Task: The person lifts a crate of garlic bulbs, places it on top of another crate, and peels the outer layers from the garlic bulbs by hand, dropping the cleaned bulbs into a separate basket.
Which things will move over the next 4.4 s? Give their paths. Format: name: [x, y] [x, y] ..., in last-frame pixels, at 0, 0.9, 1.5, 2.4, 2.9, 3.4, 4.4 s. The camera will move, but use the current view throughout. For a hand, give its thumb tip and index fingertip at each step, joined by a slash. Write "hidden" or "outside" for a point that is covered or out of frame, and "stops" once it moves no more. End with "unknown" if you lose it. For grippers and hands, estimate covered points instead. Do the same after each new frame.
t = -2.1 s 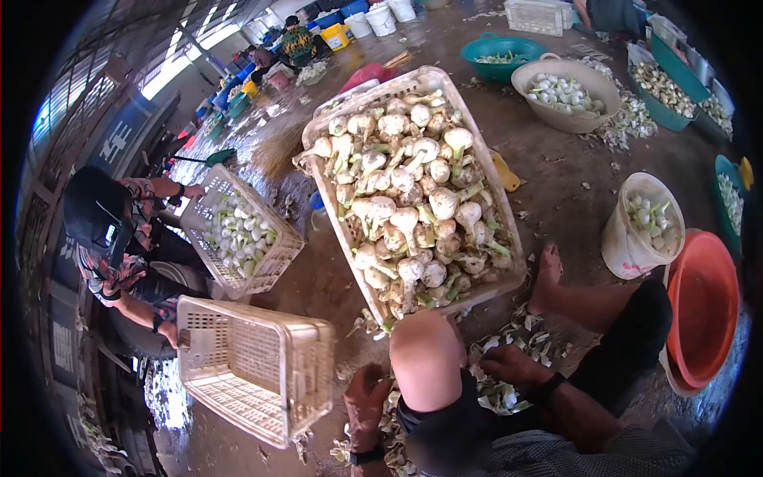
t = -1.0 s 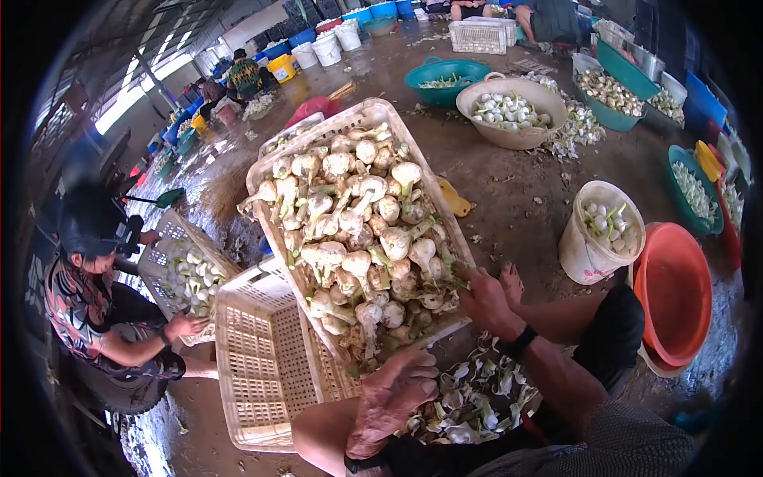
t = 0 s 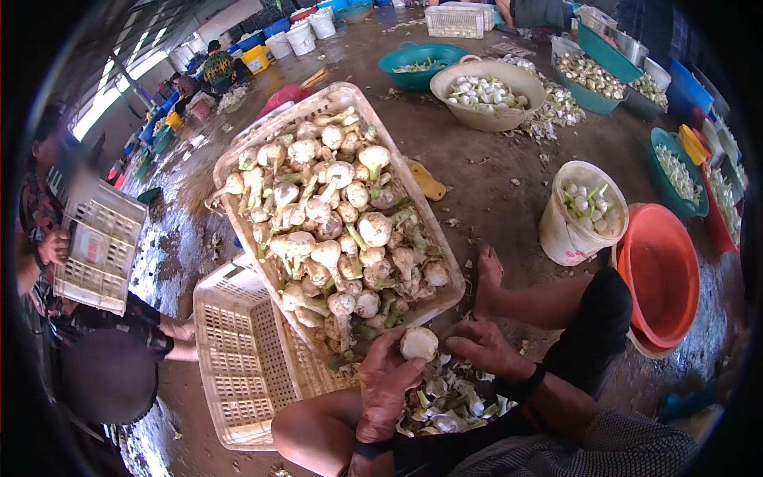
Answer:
garlic bulb with green stem: [418, 345] [432, 354] [409, 353] [426, 362] [429, 356] [283, 358] [280, 380]
garlic bulb with long green stem: [403, 259] [403, 259] [403, 259] [403, 259] [403, 259] [403, 259] [391, 326]
left hand: [425, 362]/[405, 331] [438, 361]/[426, 342] [392, 346]/[405, 331] [436, 361]/[431, 344] [436, 361]/[427, 338] [277, 367]/[293, 338] [379, 355]/[376, 335]
right hand: [450, 342]/[444, 339] [454, 356]/[451, 351] [453, 356]/[446, 353] [456, 356]/[454, 353] [454, 341]/[456, 338] [449, 379]/[449, 370] [418, 349]/[414, 331]

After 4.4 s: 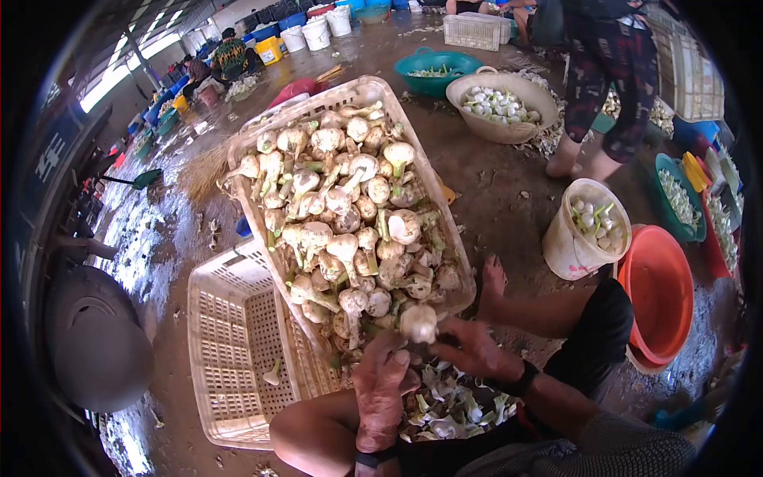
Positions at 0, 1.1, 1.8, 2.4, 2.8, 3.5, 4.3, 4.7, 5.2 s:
garlic bulb with long green stem: [418, 323] [457, 349] [446, 349] [459, 346] [450, 345] [462, 346] [412, 351] [441, 352] [456, 356]
left hand: [402, 353]/[394, 334] [449, 367]/[435, 343] [428, 363]/[417, 336] [454, 364]/[442, 344] [438, 360]/[427, 337] [450, 363]/[440, 341] [374, 360]/[397, 339] [404, 358]/[416, 340] [430, 359]/[435, 338]
right hand: [435, 350]/[432, 331] [466, 348]/[463, 344] [467, 351]/[463, 348] [465, 354]/[462, 354] [472, 347]/[467, 349] [467, 354]/[465, 358] [465, 362]/[458, 357] [463, 376]/[459, 374] [478, 367]/[479, 380]

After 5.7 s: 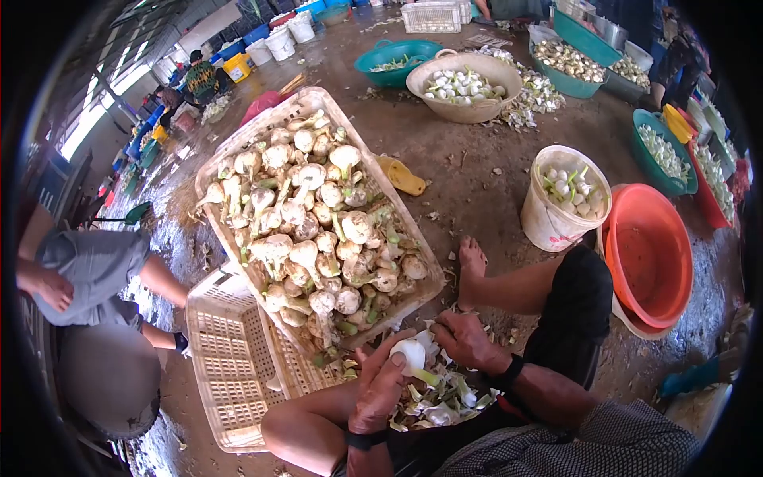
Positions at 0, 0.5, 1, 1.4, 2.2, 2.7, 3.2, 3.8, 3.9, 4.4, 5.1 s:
garlic bulb with long green stem: [408, 355] [386, 348] [389, 341] [402, 344] [420, 353] [429, 358] [427, 356] [427, 367] [427, 364] [407, 364] [426, 372]
left hand: [397, 352]/[411, 334] [371, 351]/[391, 329] [398, 348]/[382, 325] [412, 352]/[396, 330] [418, 352]/[412, 335] [421, 363]/[414, 358] [402, 360]/[400, 347] [414, 362]/[415, 339] [415, 360]/[414, 341] [376, 358]/[370, 341] [411, 363]/[411, 344]
right hand: [435, 330]/[441, 328] [436, 344]/[437, 341] [425, 343]/[416, 333] [438, 335]/[431, 337] [438, 342]/[434, 344] [432, 353]/[429, 346] [435, 346]/[429, 341] [426, 354]/[422, 343] [429, 349]/[426, 339] [464, 312]/[457, 315] [427, 362]/[420, 355]

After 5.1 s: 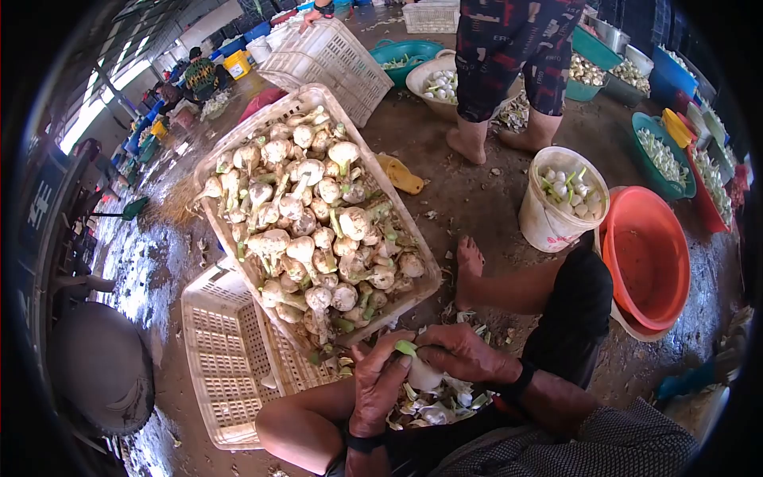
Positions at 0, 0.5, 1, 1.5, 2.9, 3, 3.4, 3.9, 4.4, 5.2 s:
garlic bulb with long green stem: [422, 370] [386, 354] [312, 379] [236, 397] stops
large garlic bulb with thick stem: [354, 223] [354, 223] [354, 223] [350, 222] [400, 339] [399, 342] [399, 362] [359, 351] [375, 353] [390, 352]
left hand: [408, 360]/[408, 341] [349, 350]/[342, 341] [215, 369]/[207, 344] [367, 361]/[366, 346] [400, 355]/[385, 328] [398, 355]/[383, 329] [375, 356]/[382, 335] [337, 350]/[348, 332] [382, 357]/[365, 330] [396, 355]/[390, 333]
right hand: [423, 359]/[416, 352] [449, 321]/[447, 325] [411, 356]/[410, 350] [349, 228]/[350, 203] [421, 339]/[419, 332] [422, 338]/[420, 334] [426, 364]/[432, 359] [423, 356]/[418, 356] [419, 364]/[415, 361] [417, 343]/[417, 334]

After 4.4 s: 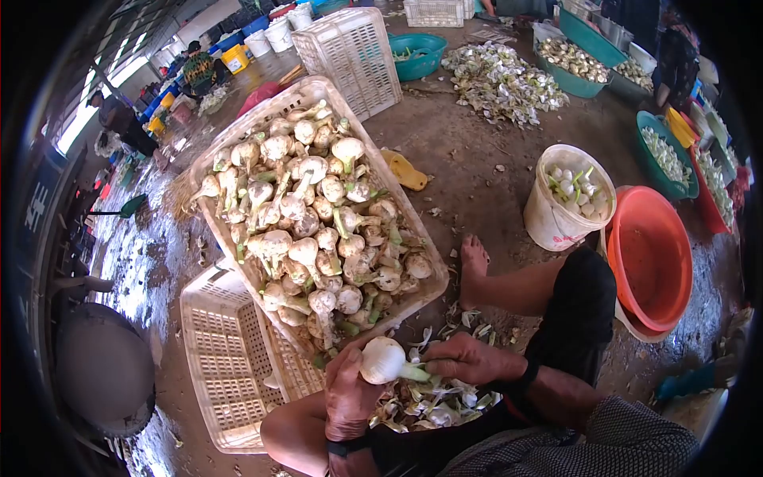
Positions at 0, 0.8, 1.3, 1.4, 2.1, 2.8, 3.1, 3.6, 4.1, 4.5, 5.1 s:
large garlic bulb with thick stem: [383, 360] [399, 358] [401, 359] [404, 355] [346, 355] [299, 389] [277, 405] [239, 429] hidden hidden hidden
garlic bulb with ragged skin: [323, 301] [323, 301] [323, 301] [323, 301] [323, 301] [323, 301] [324, 305] [359, 358] [400, 354] [409, 354] [414, 355]
left hand: [393, 367]/[373, 338] [406, 363]/[398, 339] [399, 357]/[398, 333] [389, 355]/[393, 330] [319, 339]/[335, 335] [239, 395]/[243, 369] [248, 380]/[256, 362] [367, 381]/[347, 338] [406, 375]/[393, 338] [412, 373]/[408, 340] [420, 371]/[410, 340]
right hand: [429, 372]/[424, 368] [427, 350]/[427, 340] [425, 376]/[421, 382] [424, 373]/[420, 382] [427, 392]/[428, 391] [362, 355]/[364, 346] [324, 335]/[341, 333] [382, 375]/[370, 356] [423, 353]/[420, 350] [428, 357]/[426, 354] [432, 349]/[433, 346]

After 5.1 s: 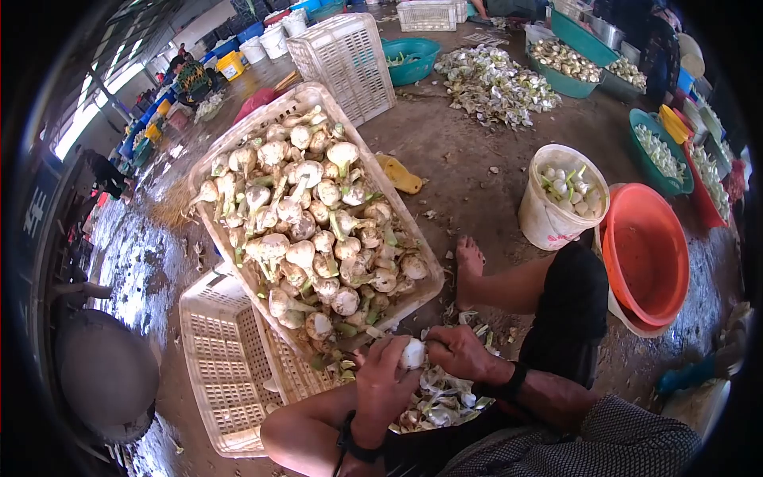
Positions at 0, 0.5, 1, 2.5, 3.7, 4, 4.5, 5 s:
garlic bulb with ragged skin: [411, 353] [360, 365] [366, 367] [402, 379] [407, 357] [416, 342] [420, 334] [414, 340]
left hand: [417, 369]/[407, 338] [360, 396]/[349, 336] [356, 398]/[355, 336] [384, 406]/[404, 352] [397, 359]/[400, 335] [400, 356]/[399, 340] [419, 364]/[414, 360] [422, 363]/[416, 364]
right hand: [429, 348]/[430, 345] [427, 374]/[425, 372] [427, 349]/[420, 335] [436, 385]/[425, 376] [431, 370]/[424, 366] [436, 364]/[426, 365] [433, 364]/[431, 356] [434, 369]/[434, 355]

